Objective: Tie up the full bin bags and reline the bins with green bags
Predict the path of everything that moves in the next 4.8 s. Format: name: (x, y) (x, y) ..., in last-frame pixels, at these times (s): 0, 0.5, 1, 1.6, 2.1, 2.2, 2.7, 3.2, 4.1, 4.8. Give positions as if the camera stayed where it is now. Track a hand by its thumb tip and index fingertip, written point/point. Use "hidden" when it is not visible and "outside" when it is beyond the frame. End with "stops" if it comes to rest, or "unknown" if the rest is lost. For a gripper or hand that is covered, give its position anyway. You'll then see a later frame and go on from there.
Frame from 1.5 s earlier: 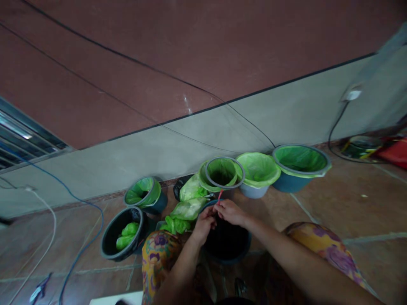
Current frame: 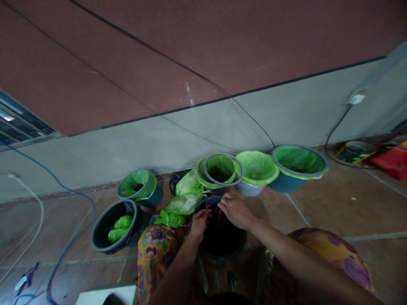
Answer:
left hand: (211, 211)/(212, 212) (220, 220)/(221, 225) (217, 213)/(218, 222) (214, 214)/(214, 213) (213, 219)/(219, 214) (212, 218)/(217, 213) (211, 215)/(211, 218) (210, 217)/(210, 221) (206, 219)/(207, 227) (217, 214)/(217, 221)
right hand: (219, 205)/(222, 211) (212, 212)/(217, 218) (212, 214)/(214, 216) (220, 217)/(221, 222) (217, 207)/(211, 209) (218, 211)/(212, 213) (218, 212)/(214, 215) (216, 193)/(219, 199) (232, 205)/(234, 209) (208, 209)/(206, 209)

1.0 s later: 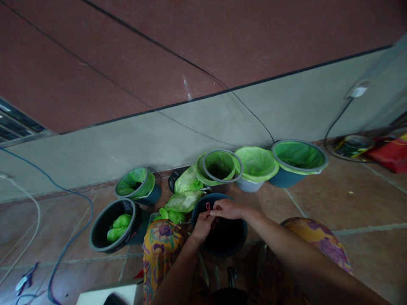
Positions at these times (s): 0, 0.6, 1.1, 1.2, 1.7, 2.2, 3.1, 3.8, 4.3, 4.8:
black bin bag with red drawstring: (221, 230) (222, 230) (223, 230) (223, 230) (223, 231) (223, 229) (221, 227) (222, 231) (215, 220) (215, 216)
left hand: (217, 211)/(218, 220) (214, 211)/(214, 211) (213, 217)/(219, 212) (212, 216)/(217, 210) (211, 213)/(211, 216) (210, 214)/(210, 219) (206, 217)/(207, 225) (217, 212)/(217, 218) (212, 209)/(213, 217) (211, 209)/(213, 215)
right hand: (212, 212)/(214, 214) (220, 215)/(221, 220) (217, 205)/(211, 206) (217, 208)/(212, 210) (218, 210)/(214, 213) (216, 191)/(219, 197) (232, 202)/(234, 206) (208, 207)/(205, 207) unknown

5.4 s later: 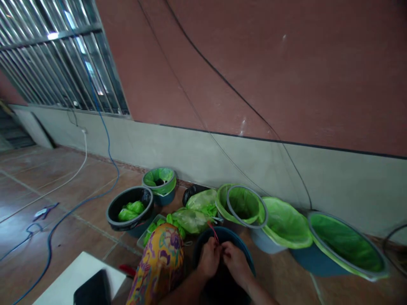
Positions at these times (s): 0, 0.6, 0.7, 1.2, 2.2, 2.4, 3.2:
left hand: (219, 248)/(220, 250) (217, 241)/(220, 249) (219, 243)/(221, 248) (221, 254)/(222, 244) (222, 254)/(225, 256) (218, 253)/(222, 258) (212, 259)/(213, 248)
right hand: (225, 257)/(218, 251) (225, 252)/(218, 252) (227, 251)/(220, 252) (228, 252)/(224, 254) (226, 256)/(223, 253) (225, 260)/(220, 253) (238, 254)/(233, 243)

